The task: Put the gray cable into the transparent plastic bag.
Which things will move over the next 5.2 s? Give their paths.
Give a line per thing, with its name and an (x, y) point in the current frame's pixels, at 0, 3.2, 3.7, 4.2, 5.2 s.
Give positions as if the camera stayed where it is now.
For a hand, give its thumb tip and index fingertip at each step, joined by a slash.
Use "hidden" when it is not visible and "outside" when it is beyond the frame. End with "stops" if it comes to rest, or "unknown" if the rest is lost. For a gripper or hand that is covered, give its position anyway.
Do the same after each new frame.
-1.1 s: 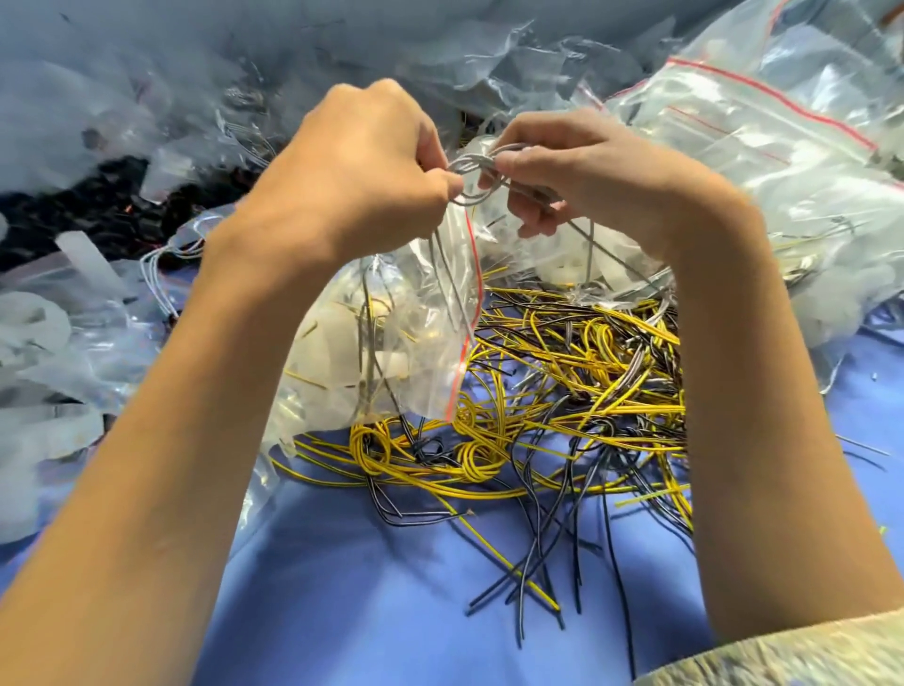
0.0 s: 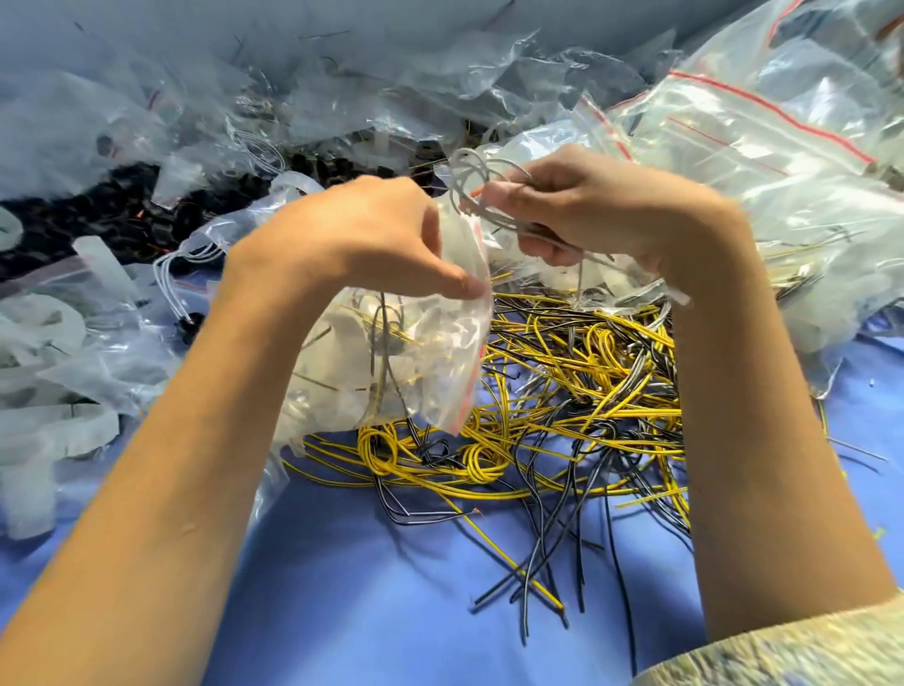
coiled gray cable: (492, 195) (441, 260) (436, 267) (431, 274) (464, 264)
clear zip bag with white wheels and wires: (393, 339) (459, 283) (468, 274) (446, 282) (464, 278)
left hand: (497, 284)/(428, 275) (441, 187)/(468, 212) (432, 224)/(423, 224) (422, 183)/(423, 204) (222, 290)/(205, 293)
right hand: (477, 192)/(497, 231) (483, 229)/(457, 234) unknown

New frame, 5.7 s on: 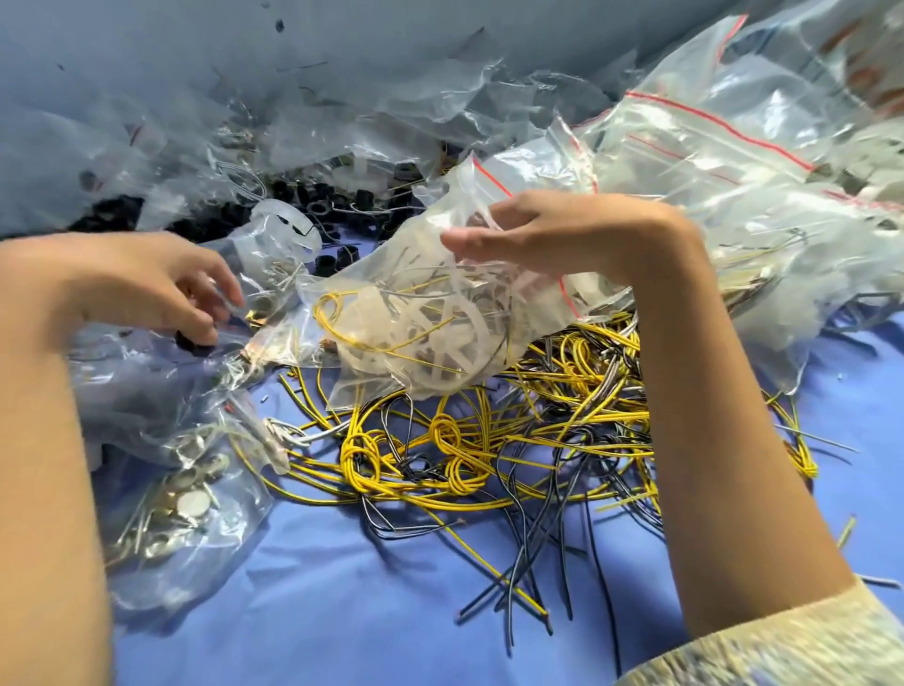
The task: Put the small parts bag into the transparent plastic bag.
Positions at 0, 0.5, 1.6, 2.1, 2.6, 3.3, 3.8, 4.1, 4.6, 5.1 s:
coiled gray cable: (445, 286) (427, 289) (403, 286) (396, 284) (411, 293) (415, 302) (422, 279) stops
clear zip bag with white wheels and wires: (438, 294) (413, 292) (399, 305) (392, 292) (394, 294) (402, 298) (415, 287) (410, 285) (422, 295) (408, 311)
black socket with wire leads: (195, 341) (374, 241) (416, 189) (439, 122) (423, 223) (394, 269) hidden hidden hidden hidden
small bag of metal parts: (264, 276) hidden hidden hidden hidden hidden (273, 275) (264, 273) (283, 185) (376, 158)
left hand: (196, 345)/(228, 312) (376, 231)/(404, 210) (424, 167)/(419, 174) (434, 191)/(396, 230) (390, 179)/(383, 186) (438, 180)/(404, 185) (266, 260)/(244, 233) (233, 272)/(232, 252) (271, 155)/(275, 168) (350, 91)/(391, 109)
right hand: (430, 238)/(478, 279) (448, 209)/(441, 228) (386, 204)/(380, 213) (431, 105)/(414, 173) (408, 249)/(398, 254) (417, 249)/(405, 259) (438, 201)/(472, 237) (435, 205)/(456, 223) (428, 119)/(423, 135) (365, 211)/(371, 56)

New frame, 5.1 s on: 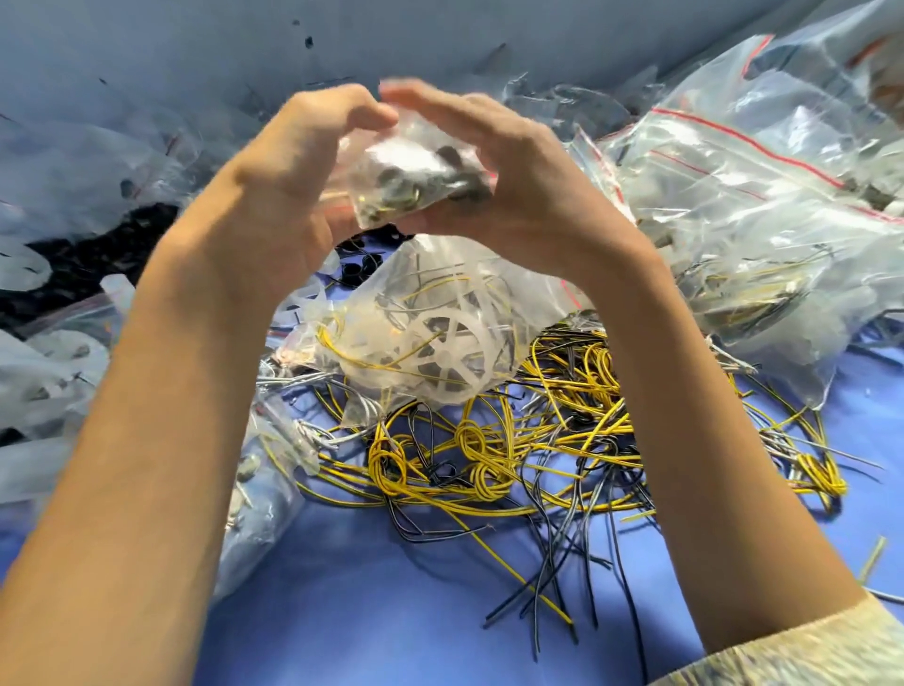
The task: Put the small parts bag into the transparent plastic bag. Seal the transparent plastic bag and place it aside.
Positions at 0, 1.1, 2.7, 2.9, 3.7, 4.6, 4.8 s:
clear zip bag with white wheels and wires: (438, 318) (443, 321) (460, 298) (447, 291) (473, 302) (484, 230) (484, 233)
small bag of metal parts: (417, 173) (493, 182) hidden hidden (417, 342) (453, 297) (456, 299)
left hand: (392, 108)/(428, 125) (468, 233)/(479, 240) (519, 194)/(532, 166) (537, 144)/(537, 116) (512, 180)/(461, 184) (438, 60)/(413, 62) (414, 76)/(392, 87)
right hand: (401, 222)/(410, 75) (479, 182)/(465, 193) unknown

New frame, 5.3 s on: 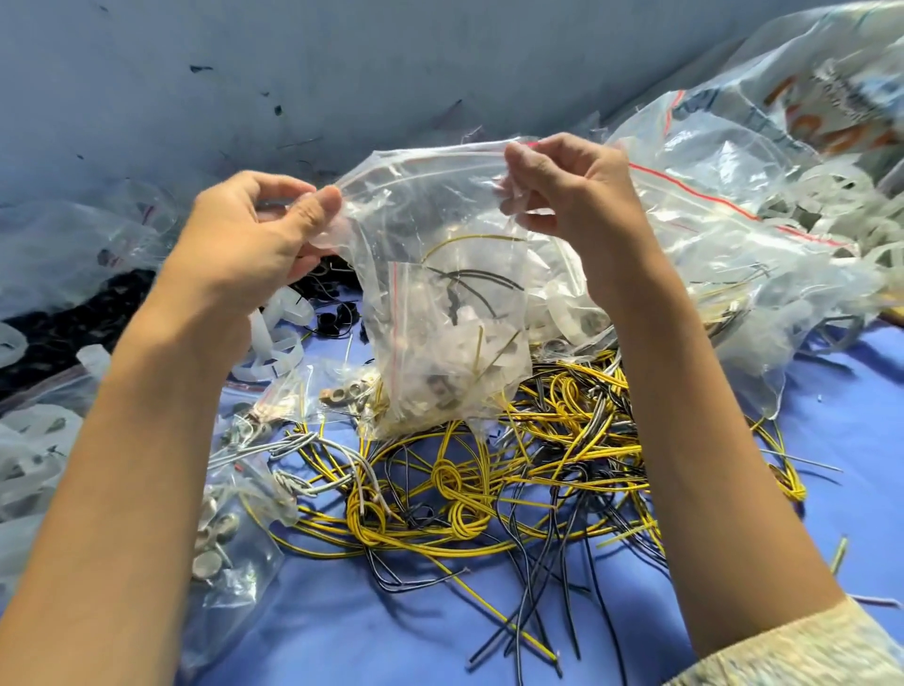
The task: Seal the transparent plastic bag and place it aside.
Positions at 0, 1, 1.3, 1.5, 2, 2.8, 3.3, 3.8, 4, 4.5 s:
clear zip bag with white wheels and wires: (441, 290) (412, 283) (413, 283) (413, 284) (410, 292) (421, 301) (426, 303) stops
black socket with wire leads: hidden (432, 312) (433, 314) (433, 315) (434, 320) (436, 328) stops
small bag of metal parts: (421, 339) (399, 350) (399, 349) (396, 355) (397, 360) (401, 367) stops
left hand: (338, 181)/(321, 187) (300, 135)/(283, 164) (298, 144)/(282, 159) (307, 152)/(309, 159) (317, 155)/(316, 183) (358, 178)/(347, 183) (393, 189)/(396, 198) (409, 185)/(413, 189) (409, 189)/(403, 196) (421, 187)/(430, 205)
right hand: (506, 147)/(511, 170) (525, 141)/(525, 170) (521, 147)/(528, 175) (504, 146)/(507, 172) (488, 163)/(485, 174) (471, 179)/(462, 187) (461, 188)/(455, 193) (453, 181)/(443, 186) (440, 186)/(439, 185) (429, 183)/(431, 173)

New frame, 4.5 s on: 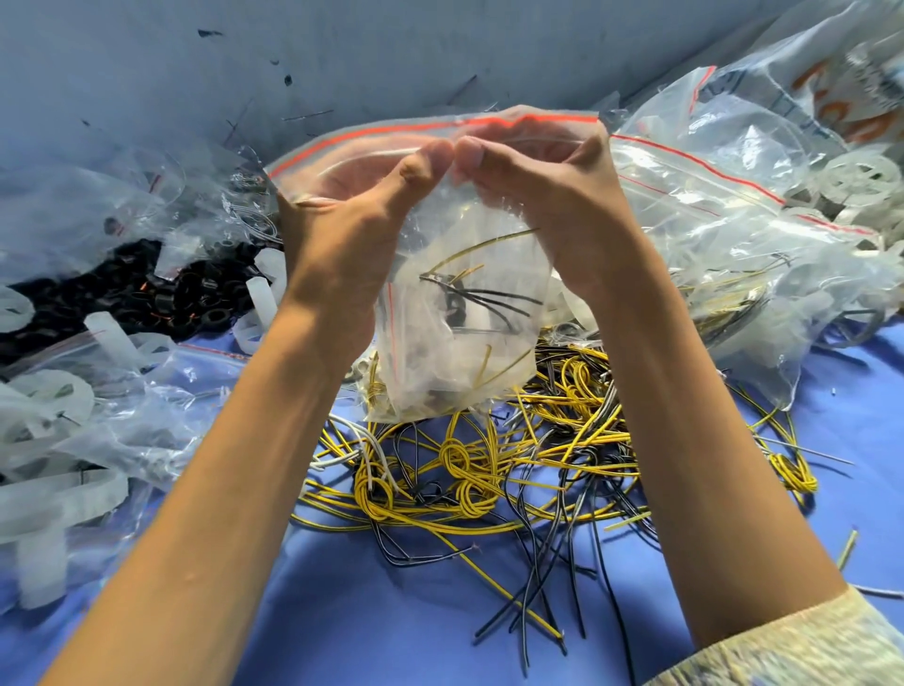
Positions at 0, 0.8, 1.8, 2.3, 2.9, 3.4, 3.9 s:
clear zip bag with white wheels and wires: (452, 276) (454, 274) (436, 284) (428, 173) (406, 207) (355, 225) (355, 225)
left hand: (442, 155)/(453, 173) (405, 135)/(432, 168) (438, 351)/(451, 266) (352, 187)/(333, 156) (418, 284)/(372, 252) (332, 282)/(331, 250) (319, 327)/(318, 320)
right hand: (451, 150)/(454, 140) (487, 147)/(468, 159) (456, 223)/(479, 229) (495, 135)/(504, 143) (434, 265)/(437, 260) (401, 250)/(404, 254) (363, 300)/(352, 297)

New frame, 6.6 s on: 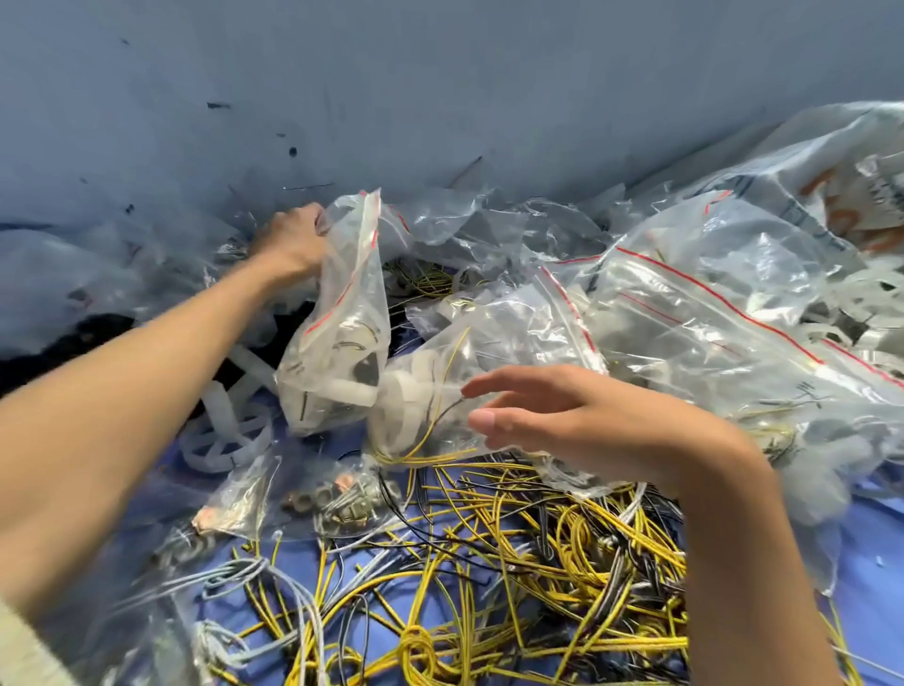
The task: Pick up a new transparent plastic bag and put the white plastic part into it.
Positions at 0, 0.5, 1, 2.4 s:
large clear zip bag: (417, 226) (410, 221) (407, 218) (242, 567)
right hand: (466, 415)/(448, 394) (481, 415)/(467, 391) (478, 416)/(463, 394) (395, 434)/(390, 423)

